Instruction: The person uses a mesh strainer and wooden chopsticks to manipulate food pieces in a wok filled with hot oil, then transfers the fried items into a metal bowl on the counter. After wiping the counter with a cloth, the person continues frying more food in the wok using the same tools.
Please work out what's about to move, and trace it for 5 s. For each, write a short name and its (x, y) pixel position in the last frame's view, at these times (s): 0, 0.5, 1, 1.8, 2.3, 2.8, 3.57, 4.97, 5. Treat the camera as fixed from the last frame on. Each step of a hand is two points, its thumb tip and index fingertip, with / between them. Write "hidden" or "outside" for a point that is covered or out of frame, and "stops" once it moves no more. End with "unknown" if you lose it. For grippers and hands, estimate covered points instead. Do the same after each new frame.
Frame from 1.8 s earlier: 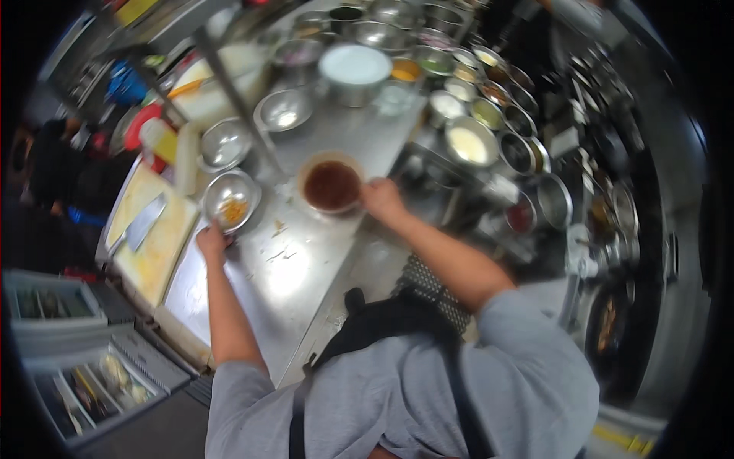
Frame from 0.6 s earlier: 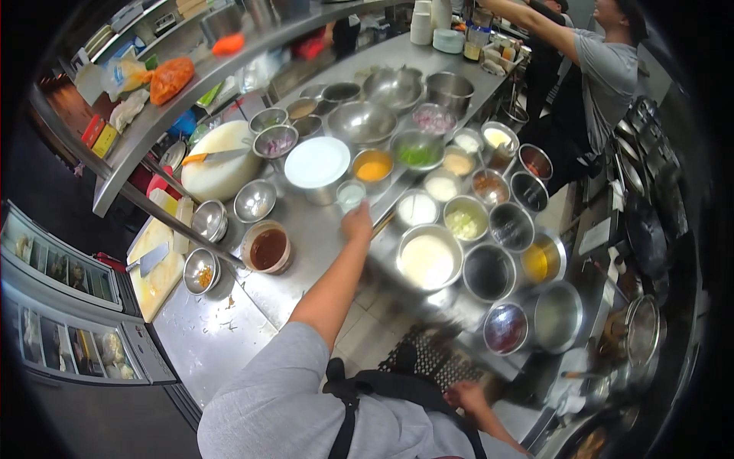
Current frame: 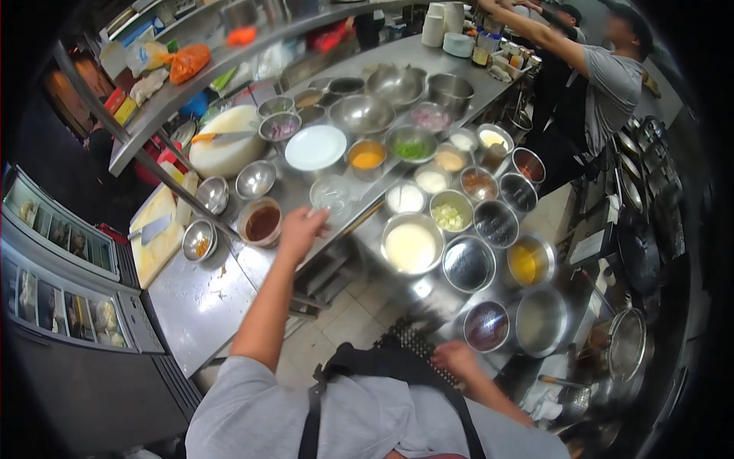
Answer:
clear glass mug: (329, 197) (326, 390) (320, 427) (253, 423) (247, 418) (246, 412) (316, 310) (317, 203) (317, 203)
left hand: (324, 212)/(322, 221) (323, 431)/(281, 381) outside outside/(239, 448) (280, 433)/(226, 439) (267, 417)/(212, 432) (305, 368)/(292, 327) (319, 249)/(324, 235) (316, 237)/(320, 223)
right hand: (439, 350)/(437, 352) (443, 358)/(444, 360) (463, 382)/(464, 387) (453, 383)/(456, 387) (452, 377)/(455, 385) (452, 378)/(455, 384) (457, 378)/(459, 381) (418, 421)/(419, 418) (416, 421)/(418, 417)

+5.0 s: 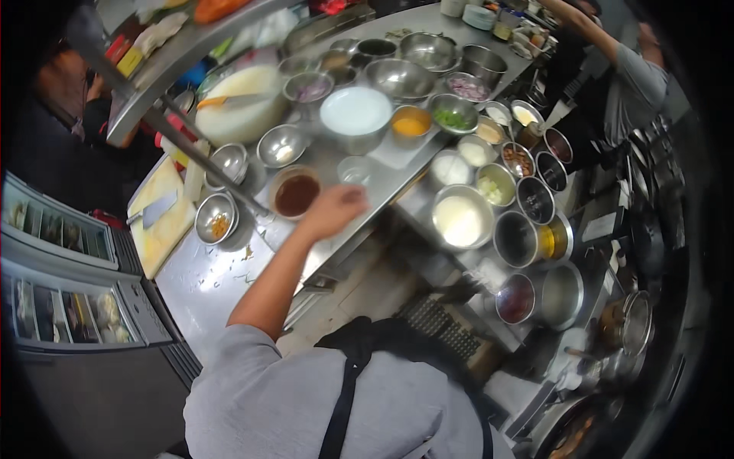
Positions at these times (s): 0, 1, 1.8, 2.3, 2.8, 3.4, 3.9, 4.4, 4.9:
beige wiping cloth: hidden (404, 31) (410, 37) (410, 35) (397, 20) (421, 4) (284, 232) (282, 253) (212, 403)
left hand: (368, 211)/(368, 196) (384, 33)/(384, 32) (409, 44)/(405, 39) (406, 42)/(400, 38) (380, 4)/(383, 4) outside/(394, 9) (261, 198)/(267, 190) (296, 240)/(275, 226) (208, 392)/(205, 391)
right hand: (444, 392)/(445, 389) (442, 274)/(441, 277) (434, 257)/(433, 260) (431, 281)/(430, 285) (431, 283)/(430, 289) (458, 315)/(460, 320) (478, 344)/(480, 348) (465, 366)/(469, 370) (350, 313)/(362, 317)

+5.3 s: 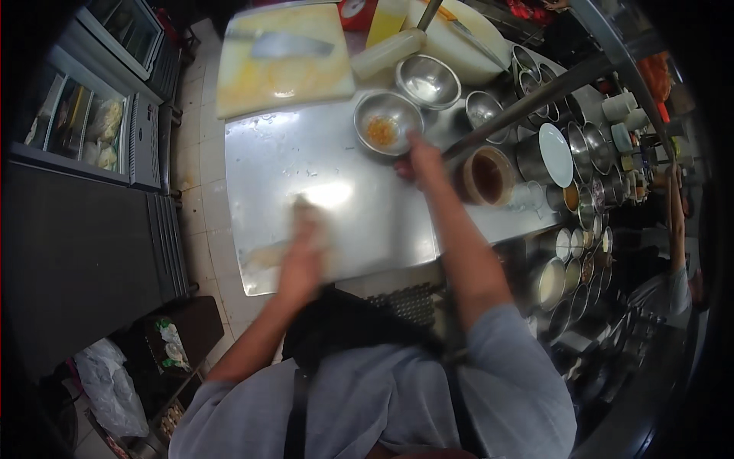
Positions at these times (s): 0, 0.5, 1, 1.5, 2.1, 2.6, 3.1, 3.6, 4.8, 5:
steel bowl with orange bits: (387, 124) (393, 114) (443, 159) (430, 193) (383, 125) (349, 135) (345, 147) hidden hidden hidden
beige wiping cloth: (295, 241) (347, 165) (226, 237) (374, 138) (183, 222) (362, 229) (504, 240) (423, 207) hidden hidden
left hand: (319, 254)/(314, 225) (379, 159)/(370, 139) (240, 213)/(226, 213) (389, 132)/(385, 108) (171, 208)/(173, 210) (381, 256)/(367, 216) (498, 258)/(509, 242) (431, 219)/(433, 184) (530, 412)/(536, 403) (554, 420)/(556, 407)
right hand: (409, 138)/(408, 152) (426, 139)/(424, 141) (472, 185)/(464, 177) (462, 218)/(457, 211) (407, 146)/(407, 148) (367, 152)/(378, 156) (460, 366)/(461, 359) (438, 393)/(440, 394) (544, 418)/(542, 416) (538, 427)/(538, 426)

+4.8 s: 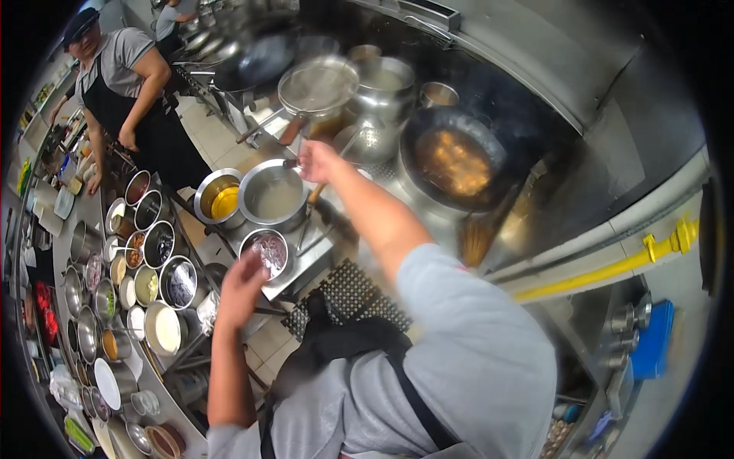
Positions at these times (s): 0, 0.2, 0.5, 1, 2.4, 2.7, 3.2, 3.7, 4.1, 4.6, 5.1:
fine mesh skimmer with metal handle: (319, 85) (326, 80) (372, 80) (513, 155) (445, 136) (450, 133) (508, 157) (475, 154) (459, 140) (470, 141) (464, 149)
left hand: (267, 270)/(260, 249) (287, 144)/(276, 148) (318, 125)/(317, 132) (298, 134)/(300, 145) (291, 315)/(284, 320) (287, 324)/(282, 330) (287, 316)/(283, 321) (280, 321)/(278, 327) (275, 322)/(273, 328) (281, 317)/(279, 324) (286, 323)/(281, 327)
right hand: (306, 142)/(304, 153) (323, 142)/(321, 143) (362, 146)/(364, 139) (517, 226)/(516, 220) (483, 221)/(482, 212) (489, 231)/(488, 220) (514, 224)/(514, 221) (485, 207)/(484, 208) (477, 208)/(476, 204) (496, 224)/(496, 216) (506, 245)/(506, 230)

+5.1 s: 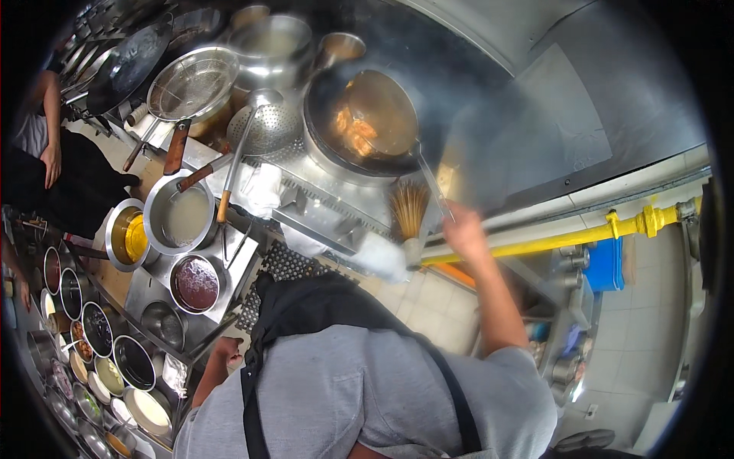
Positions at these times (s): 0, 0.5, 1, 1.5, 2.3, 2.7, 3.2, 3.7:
fine mesh skimmer with metal handle: (381, 112) (403, 102) (413, 102) (370, 95) (375, 96) (385, 101) (402, 100) (444, 101)
left hand: (242, 341)/(239, 347) (237, 343)/(239, 342) (238, 343)/(240, 346) (242, 346)/(242, 346) (248, 344)/(245, 336) (250, 344)/(248, 327) (246, 346)/(249, 324) (238, 342)/(240, 337)
right hand: (448, 218)/(445, 200) (452, 205)/(449, 190) (429, 174)/(429, 168) (406, 173)/(404, 166) (412, 184)/(412, 172) (419, 190)/(418, 178) (431, 190)/(430, 178) (456, 189)/(458, 176)

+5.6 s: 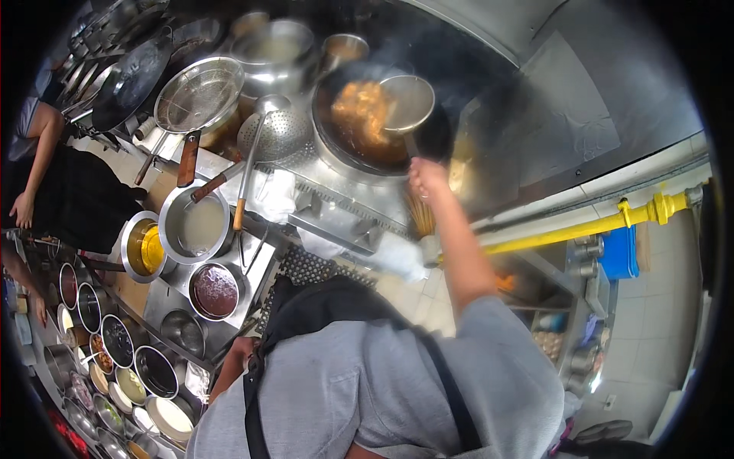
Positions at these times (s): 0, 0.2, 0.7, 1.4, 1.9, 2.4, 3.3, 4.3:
fine mesh skimmer with metal handle: (405, 103) (394, 99) (395, 99) (373, 105) (445, 107) (408, 128) (389, 120) (404, 109)
right hand: (414, 166)/(413, 162) (412, 167)/(410, 162) (423, 180)/(422, 172) (426, 201)/(423, 188) (463, 197)/(465, 186) (431, 198)/(428, 193) (427, 211)/(425, 200) (445, 194)/(443, 182)

